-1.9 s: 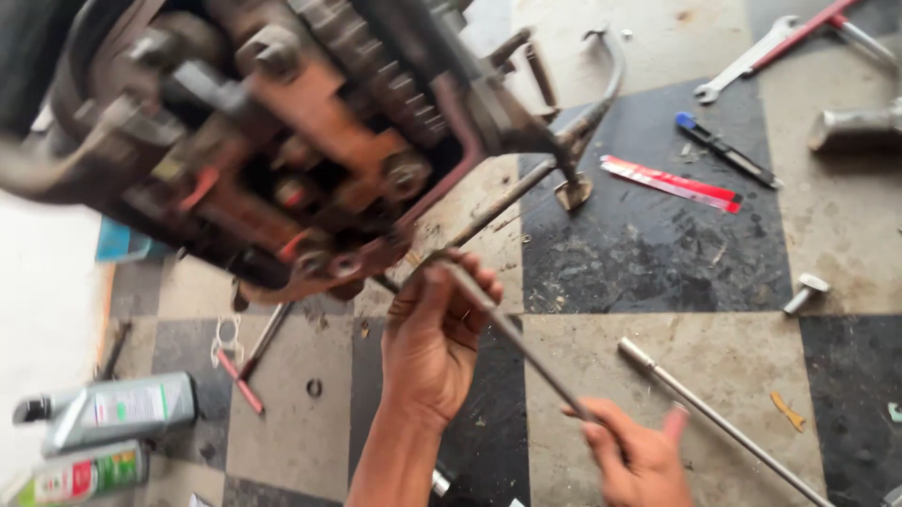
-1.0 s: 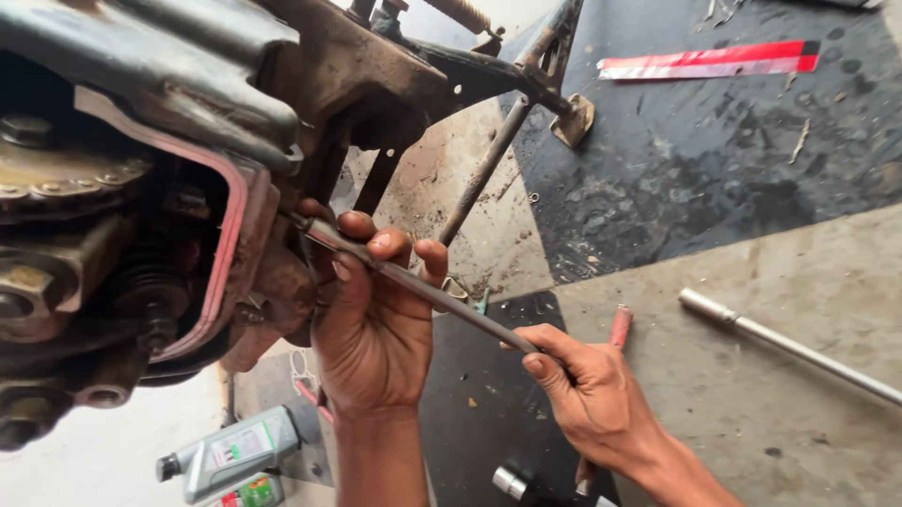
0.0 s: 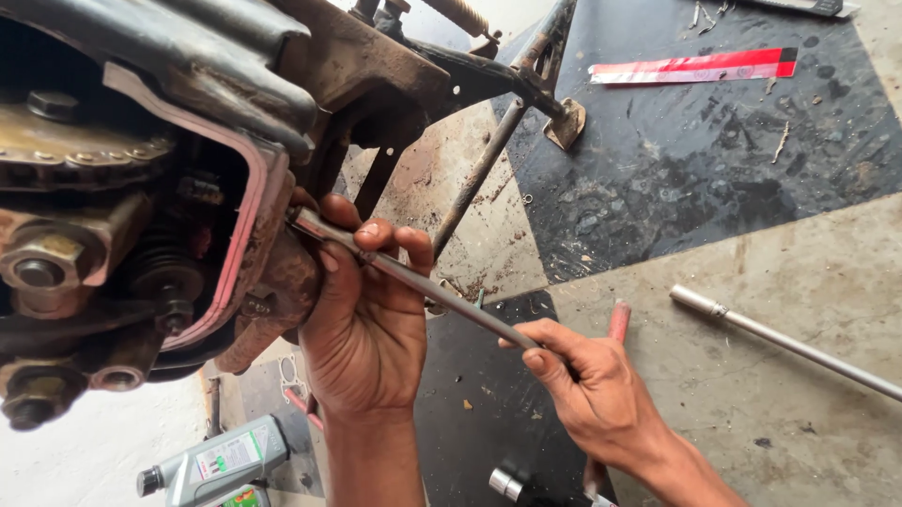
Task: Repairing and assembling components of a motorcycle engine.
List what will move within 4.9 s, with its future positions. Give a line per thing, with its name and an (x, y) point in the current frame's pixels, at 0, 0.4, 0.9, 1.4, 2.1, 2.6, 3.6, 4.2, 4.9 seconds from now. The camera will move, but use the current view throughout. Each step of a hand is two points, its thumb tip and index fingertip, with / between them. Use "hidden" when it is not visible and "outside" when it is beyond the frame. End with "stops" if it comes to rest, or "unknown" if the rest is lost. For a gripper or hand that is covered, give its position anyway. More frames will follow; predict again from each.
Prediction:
dark T-handle socket wrench with red grip: (451, 301) (452, 305) (456, 303) (457, 283) (460, 300) (463, 290) (474, 307) (483, 294) (475, 309)
left hand: (328, 257)/(291, 200) (438, 300)/(445, 256) (463, 256)/(432, 265) (451, 277)/(446, 246) (449, 280)/(452, 235) (469, 262)/(436, 246) (439, 276)/(431, 254) (460, 283)/(457, 261) (458, 296)/(450, 272)
right hand: (523, 355)/(508, 342) (504, 353)/(500, 332) (504, 347)/(517, 334) (514, 331)/(527, 326) (500, 324)/(508, 335) (702, 407)/(706, 386) (587, 370)/(542, 363) (615, 399)/(594, 405) (590, 398)/(603, 344)

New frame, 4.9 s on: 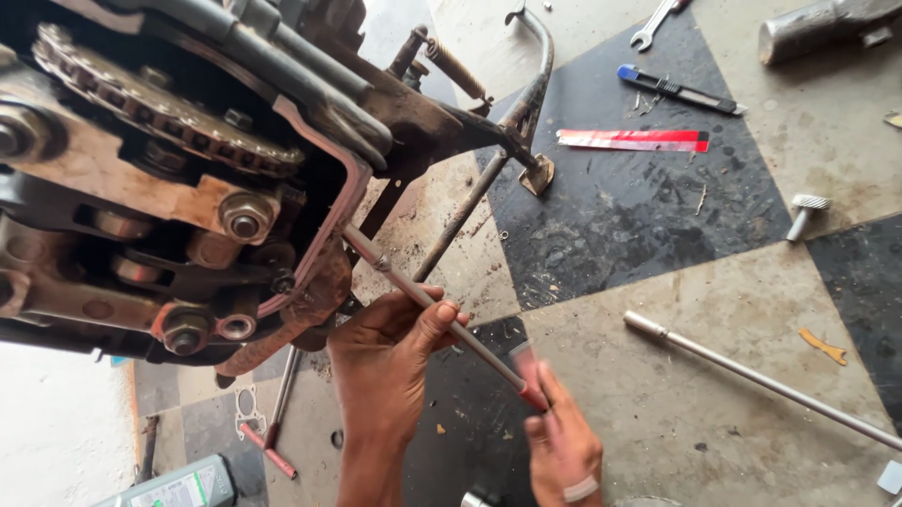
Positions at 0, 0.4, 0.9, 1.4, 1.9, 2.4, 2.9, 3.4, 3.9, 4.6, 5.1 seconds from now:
left hand: (448, 305)/(440, 289) (439, 288)/(441, 268) (437, 283)/(429, 263) (411, 272)/(411, 249) (401, 270)/(404, 245) (377, 271)/(374, 228) (359, 266)/(344, 236) (370, 261)/(346, 226) (388, 273)/(374, 223) (367, 275)/(373, 220) (364, 269)/(361, 244)
right hand: (543, 413)/(554, 367) (546, 398)/(528, 388) (529, 429)/(552, 370) (559, 418)/(585, 363) (571, 398)/(536, 399) (566, 403)/(538, 395) (555, 402)/(504, 415) (556, 393)/(534, 383) (560, 365)/(502, 385) (550, 423)/(552, 379) (556, 421)/(564, 380)

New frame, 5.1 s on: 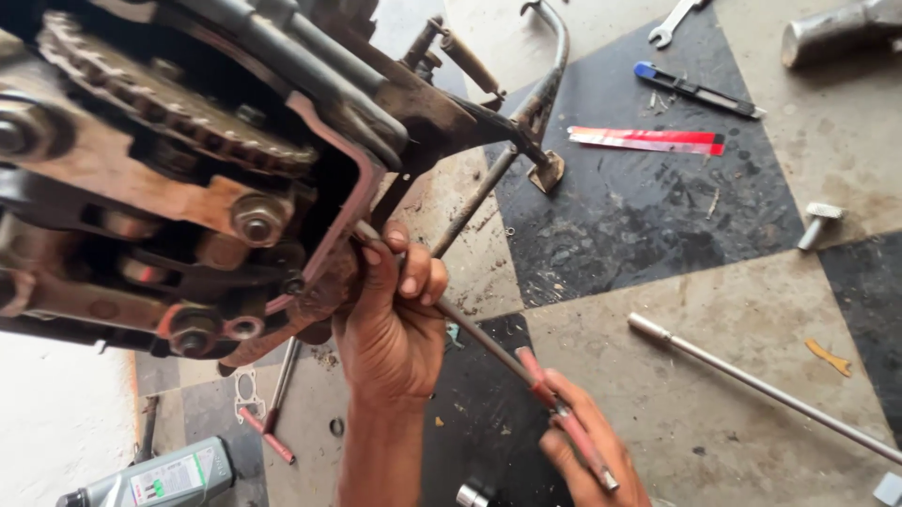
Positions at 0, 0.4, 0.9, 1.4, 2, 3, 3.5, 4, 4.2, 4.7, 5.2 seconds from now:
dark T-handle socket wrench with red grip: (458, 320) (454, 312) (456, 311) (454, 301) (448, 307) (452, 317) (459, 314) (441, 307) (445, 300) (448, 301) (439, 297)
left hand: (372, 254)/(369, 229) (366, 254)/(361, 238) (361, 247)/(356, 227) (364, 247)/(349, 225) (360, 246)/(347, 221) (366, 252)/(370, 241) (373, 257)/(369, 246) (362, 256)/(351, 235) (363, 255)/(354, 235) (370, 255)/(353, 223) (361, 247)/(344, 212)
right hand: (559, 415)/(567, 374) (561, 405)/(550, 378) (574, 378)/(521, 402) (576, 392)/(574, 347) (572, 390)/(547, 371) (547, 400)/(547, 374) (556, 363)/(523, 377) (542, 331)/(517, 391) (552, 386)/(535, 376) (564, 312)/(547, 380) (530, 331)/(533, 351)

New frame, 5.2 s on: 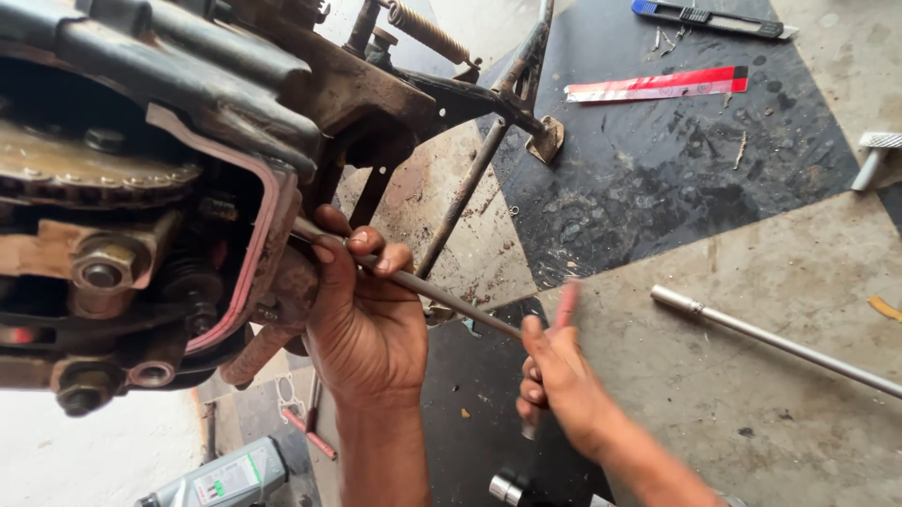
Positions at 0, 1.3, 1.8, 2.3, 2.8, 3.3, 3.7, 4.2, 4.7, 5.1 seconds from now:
dark T-handle socket wrench with red grip: (430, 292) (444, 270) (427, 273) (437, 271) (436, 270) (406, 307) (778, 369) (810, 339) stops
chrome T-handle socket wrench: (781, 344) (781, 344) (781, 344) hidden hidden hidden (886, 398) (693, 303) (530, 320) (537, 315)
left hand: (320, 252)/(299, 213) (546, 341)/(522, 326) (529, 345)/(527, 328) (523, 344)/(517, 335) (526, 340)/(517, 339) (509, 341)/(466, 252) (738, 321)/(720, 306) (659, 305)/(680, 329) (343, 441)/(354, 446) (305, 446)/(324, 445)
right hand: (539, 315)/(547, 333) (569, 376)/(560, 352) (522, 349)/(539, 336) (531, 342)/(544, 333) (534, 341)/(546, 332) (583, 313)/(597, 302) outside unknown

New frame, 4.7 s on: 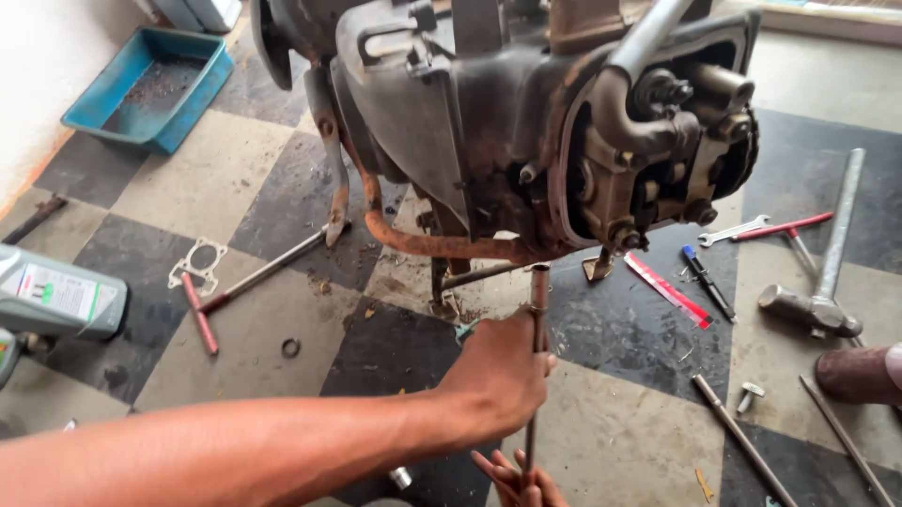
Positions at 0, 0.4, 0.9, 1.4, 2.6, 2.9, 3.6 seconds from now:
chrome T-handle socket wrench: (536, 377) (536, 377) (531, 371) (531, 364) (568, 359) (566, 356) (558, 365)
left hand: (557, 360)/(541, 367) (545, 347)/(532, 354) (548, 328)/(543, 341) (550, 315)/(543, 331) (521, 440)/(508, 413) (513, 460)/(485, 447) (497, 484)/(473, 472)
right hand: (534, 491)/(520, 463) (537, 474)/(524, 452) (545, 449)/(505, 434) (537, 441)/(501, 429) (514, 484)/(518, 448) (516, 447)/(534, 430) (578, 418)/(551, 425)

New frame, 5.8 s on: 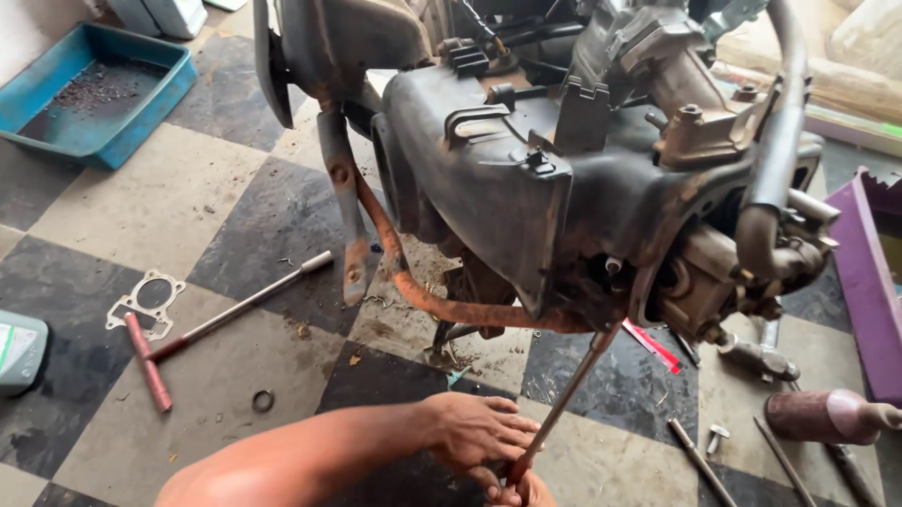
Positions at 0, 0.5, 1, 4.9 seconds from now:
chrome T-handle socket wrench: (564, 401) (566, 427) (573, 414) hidden
large T-handle socket wrench with red grip: (242, 306) (242, 306) (242, 306) (255, 244)
left hand: (497, 490)/(525, 461) (507, 487)/(516, 477) (516, 477)/(514, 454) (204, 332)/(209, 323)

